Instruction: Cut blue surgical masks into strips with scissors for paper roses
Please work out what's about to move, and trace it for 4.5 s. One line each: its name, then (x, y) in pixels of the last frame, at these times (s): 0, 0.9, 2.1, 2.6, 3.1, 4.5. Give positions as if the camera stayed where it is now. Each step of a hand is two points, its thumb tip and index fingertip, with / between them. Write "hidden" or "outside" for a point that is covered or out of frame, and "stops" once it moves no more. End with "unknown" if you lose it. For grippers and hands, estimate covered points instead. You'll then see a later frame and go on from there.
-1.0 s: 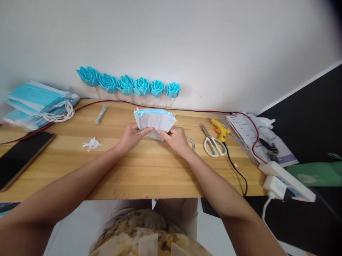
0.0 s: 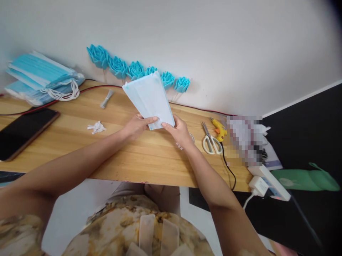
small stack of blue surgical masks: (150, 100) (156, 118) (176, 113) (163, 114) (164, 113) (158, 114)
left hand: (160, 119)/(160, 116) (149, 114)/(145, 114) (159, 119)/(156, 118) (158, 121)/(156, 123) (158, 120)/(155, 122) (159, 117)/(155, 117)
right hand: (162, 123)/(164, 122) (171, 120)/(171, 117) (173, 115)/(171, 111) (166, 121)/(164, 124) (164, 124)/(164, 128) (169, 119)/(165, 113)

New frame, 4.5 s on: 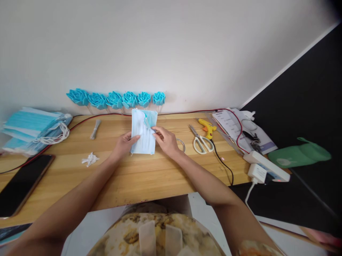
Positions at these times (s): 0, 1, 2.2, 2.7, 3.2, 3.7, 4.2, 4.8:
small stack of blue surgical masks: (142, 133) (142, 133) (127, 124) (125, 147) (118, 147) stops
single blue and white surgical mask: (146, 130) (146, 131) (170, 120) (155, 130) (148, 135) (147, 140) (144, 136) (145, 136)
left hand: (143, 136)/(141, 135) (143, 136)/(142, 135) (122, 125)/(125, 126) (117, 144)/(115, 133) (150, 138)/(151, 136) (148, 140)/(143, 144) (142, 134)/(140, 140) (138, 131)/(141, 137)
right hand: (154, 134)/(150, 129) (155, 133)/(148, 129) (174, 119)/(176, 118) (160, 128)/(160, 123) (156, 132)/(152, 125) (156, 131)/(154, 128) (155, 132)/(151, 137) (159, 126)/(161, 137)

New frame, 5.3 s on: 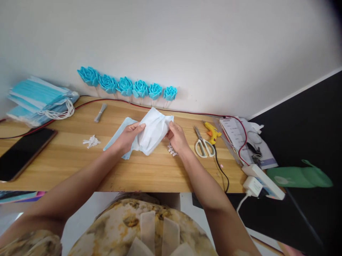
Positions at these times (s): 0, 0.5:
single blue and white surgical mask: (153, 131) (158, 126)
left hand: (148, 125)/(149, 129) (149, 127)/(151, 122)
right hand: (169, 121)/(164, 126) (178, 116)/(176, 120)

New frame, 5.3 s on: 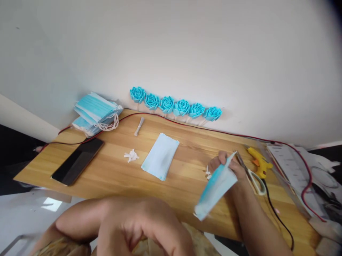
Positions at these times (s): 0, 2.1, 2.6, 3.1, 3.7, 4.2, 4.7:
single blue and white surgical mask: hidden (284, 193) (218, 183) (228, 179) (227, 175) stops

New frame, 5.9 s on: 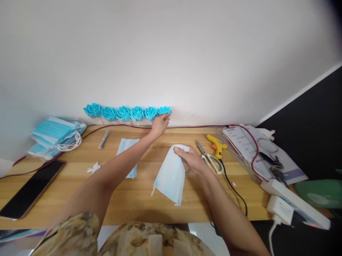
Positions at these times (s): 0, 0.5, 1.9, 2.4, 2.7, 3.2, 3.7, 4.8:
single blue and white surgical mask: (171, 175) (173, 174) (159, 162) (159, 162) (160, 160) (163, 156) (163, 151) (167, 147)
right hand: (173, 148)/(176, 155) (174, 148)/(173, 153) (170, 147)/(172, 152) (174, 143)/(173, 147) (175, 142)/(175, 147) (179, 139)/(179, 143) (180, 138)/(180, 142) (185, 136)/(184, 139)

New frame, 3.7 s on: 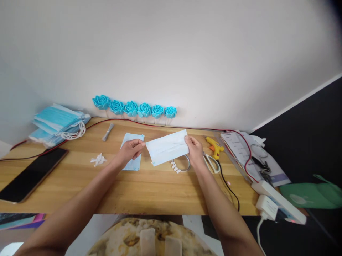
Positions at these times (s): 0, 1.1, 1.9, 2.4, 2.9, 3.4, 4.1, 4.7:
single blue and white surgical mask: (167, 147) (171, 144) (173, 148) (172, 153) (170, 147) stops
left hand: (148, 144)/(143, 149) (138, 135)/(136, 140) (147, 144)/(147, 136) (156, 156)/(156, 152) (150, 148)/(146, 152) (148, 146)/(146, 148) (144, 142)/(141, 146) (142, 137)/(139, 146)

